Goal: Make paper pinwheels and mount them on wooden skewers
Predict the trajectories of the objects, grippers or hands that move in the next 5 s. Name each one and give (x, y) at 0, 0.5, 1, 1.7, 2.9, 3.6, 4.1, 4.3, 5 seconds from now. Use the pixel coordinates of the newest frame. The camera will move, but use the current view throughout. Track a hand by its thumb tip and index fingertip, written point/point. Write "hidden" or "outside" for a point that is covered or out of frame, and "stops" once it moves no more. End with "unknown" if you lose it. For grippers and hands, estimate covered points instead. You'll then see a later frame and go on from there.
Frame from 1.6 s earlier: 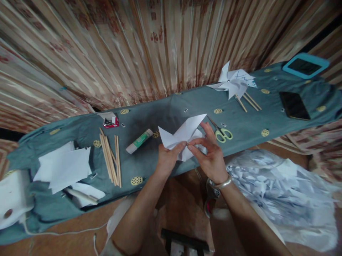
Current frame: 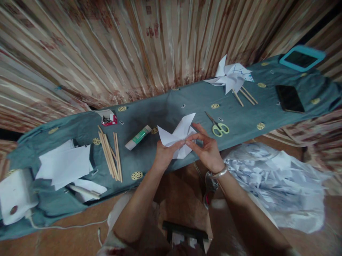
white paper pinwheel: (181, 138) (181, 140) (184, 143) (184, 143) (184, 144) (183, 143) (180, 145) (179, 146) (173, 148)
small metal thumbtack: (185, 142) (184, 143) (186, 145) (185, 145) (184, 145) (183, 145) (181, 146) (179, 148) (174, 151)
left hand: (185, 141)/(180, 137) (185, 142)/(179, 139) (187, 145)/(181, 142) (186, 144)/(181, 142) (184, 144)/(180, 145) (184, 145)/(180, 143) (183, 146)/(177, 143) (182, 147)/(176, 146) (171, 152)/(171, 149)
right hand: (186, 141)/(187, 141) (185, 143)/(196, 123) (187, 146)/(192, 126) (186, 144)/(193, 125) (185, 145)/(189, 133) (184, 145)/(188, 133) (181, 146)/(184, 134) (180, 148)/(183, 136) (173, 152)/(178, 140)

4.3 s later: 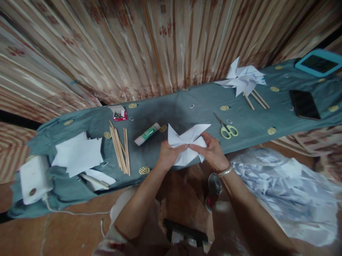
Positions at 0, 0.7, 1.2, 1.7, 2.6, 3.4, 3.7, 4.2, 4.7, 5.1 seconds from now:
white paper pinwheel: (188, 144) (183, 146) (189, 141) (187, 142) (179, 160) (189, 167) (188, 167) (192, 167) (190, 160) (192, 147)
wooden skewer: hidden hidden hidden hidden (172, 149) (186, 154) (184, 151) (190, 152) (180, 170) (172, 185)
left hand: (191, 146)/(185, 144) (181, 149)/(180, 147) (127, 141)/(128, 136) (128, 141)/(128, 136) (172, 153)/(172, 152) (184, 161)/(181, 163) (184, 158)/(181, 162) (184, 157)/(177, 168) unknown
right hand: (190, 146)/(192, 135) (183, 149)/(188, 138) (189, 142)/(195, 135) (187, 143)/(192, 135) (181, 163)/(181, 156) (199, 165)/(191, 159) (199, 164)/(191, 159) (202, 164)/(193, 156) (202, 157)/(198, 154) (193, 149)/(196, 146)

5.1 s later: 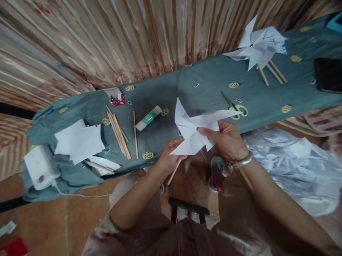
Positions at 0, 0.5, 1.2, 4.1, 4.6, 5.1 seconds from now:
white paper pinwheel: (197, 129) (190, 130) (183, 138) hidden (186, 135) (184, 111)
wooden skewer: (176, 168) (177, 169) (184, 175) (186, 175) (189, 171) (192, 147)
small metal thumbtack: (198, 129) (190, 129) hidden hidden hidden (184, 111)
left hand: (192, 143)/(192, 146) (188, 145)/(185, 147) (187, 151)/(186, 154) (187, 158)/(191, 163) (192, 156)/(195, 159) (194, 129)/(195, 135)
right hand: (198, 131)/(201, 128) (189, 131)/(194, 128) (183, 141)/(184, 136) unknown

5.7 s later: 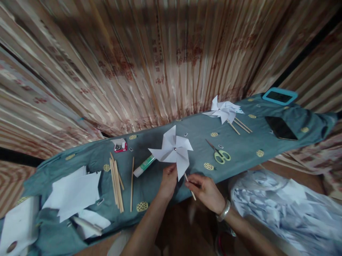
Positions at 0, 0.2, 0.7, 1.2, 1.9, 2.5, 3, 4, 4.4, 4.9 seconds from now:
white paper pinwheel: (175, 149) (179, 144) (181, 142) (188, 145) (181, 142) (180, 142) (189, 144) (184, 142) (184, 143) (189, 145)
wooden skewer: (185, 176) (187, 174) (186, 174) (189, 175) (184, 167) (184, 172) (187, 174) stops
small metal thumbtack: (175, 149) (179, 144) (181, 142) (188, 145) (181, 141) (180, 142) (189, 144) (183, 141) (185, 143) (189, 144)
left hand: (185, 164)/(186, 169) (190, 168)/(188, 168) (189, 170)/(187, 166) (193, 175)/(191, 170) (188, 170)/(186, 166) (187, 171)/(186, 169) (191, 174)/(189, 169) (188, 170)/(187, 167) (188, 173)/(187, 168) (190, 174)/(188, 169)
right hand: (185, 183)/(185, 186) (186, 179)/(185, 182) (204, 158)/(205, 156) (206, 151)/(206, 144) (196, 158)/(197, 157) (199, 153)/(201, 158) (206, 147)/(207, 146) (186, 163)/(191, 167) (209, 148)/(210, 153) (206, 148)/(208, 147)

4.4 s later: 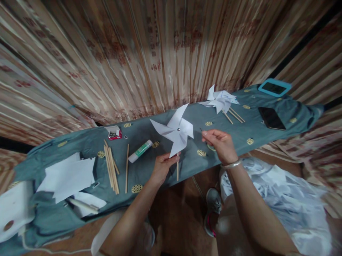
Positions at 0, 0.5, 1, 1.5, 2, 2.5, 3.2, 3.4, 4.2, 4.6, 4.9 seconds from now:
white paper pinwheel: (178, 129) (183, 131) (176, 129) (175, 130) (176, 130) (177, 131) (170, 129) (171, 129) (158, 124) (157, 122) (201, 92)
wooden skewer: (178, 157) (180, 158) (176, 154) (175, 156) (175, 158) (176, 157) (173, 153) (173, 156) (164, 157) (168, 153) (210, 121)
small metal thumbtack: (178, 129) (182, 131) (177, 129) (177, 129) (178, 129) (178, 130) (173, 127) (174, 127) (165, 123) (169, 121) (208, 91)
left hand: (181, 158)/(180, 154) (183, 159)/(181, 155) (180, 156)/(178, 151) (180, 156)/(179, 152) (180, 158)/(178, 153) (180, 158)/(179, 153) (178, 155)/(176, 150) (178, 155)/(177, 151) (174, 151)/(173, 147) (173, 151)/(172, 146) (177, 155)/(176, 149)
right hand: (201, 133)/(202, 138) (199, 134)/(200, 134) (188, 141)/(191, 143) (178, 149)/(184, 151) (202, 133)/(204, 135) (197, 137)/(198, 138) (183, 146)/(187, 149) (180, 149)/(183, 153) (174, 163)/(176, 162) (176, 163)/(179, 167) (215, 133)/(217, 135)

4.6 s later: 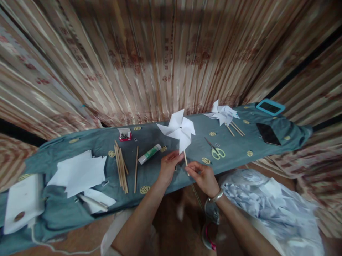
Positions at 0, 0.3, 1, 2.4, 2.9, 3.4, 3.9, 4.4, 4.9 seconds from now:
white paper pinwheel: (180, 128) (216, 107) (218, 112) (217, 116) stops
wooden skewer: (185, 155) (221, 132) (226, 127) (225, 134) stops
small metal thumbtack: (181, 128) (216, 105) hidden hidden hidden hidden hidden hidden hidden
small white paper square: hidden hidden hidden (85, 174) (85, 174) (87, 174) (72, 177) (70, 177) (173, 166)
left hand: (184, 155)/(182, 151) (189, 158)/(186, 154) (196, 165)/(194, 161) unknown
right hand: (186, 167)/(187, 170) (221, 142)/(222, 144) (226, 135)/(228, 136) (177, 156)/(177, 150) (177, 156)/(177, 150) (177, 156)/(177, 150) (177, 156)/(177, 150) (177, 156)/(177, 150) (189, 152)/(185, 152)

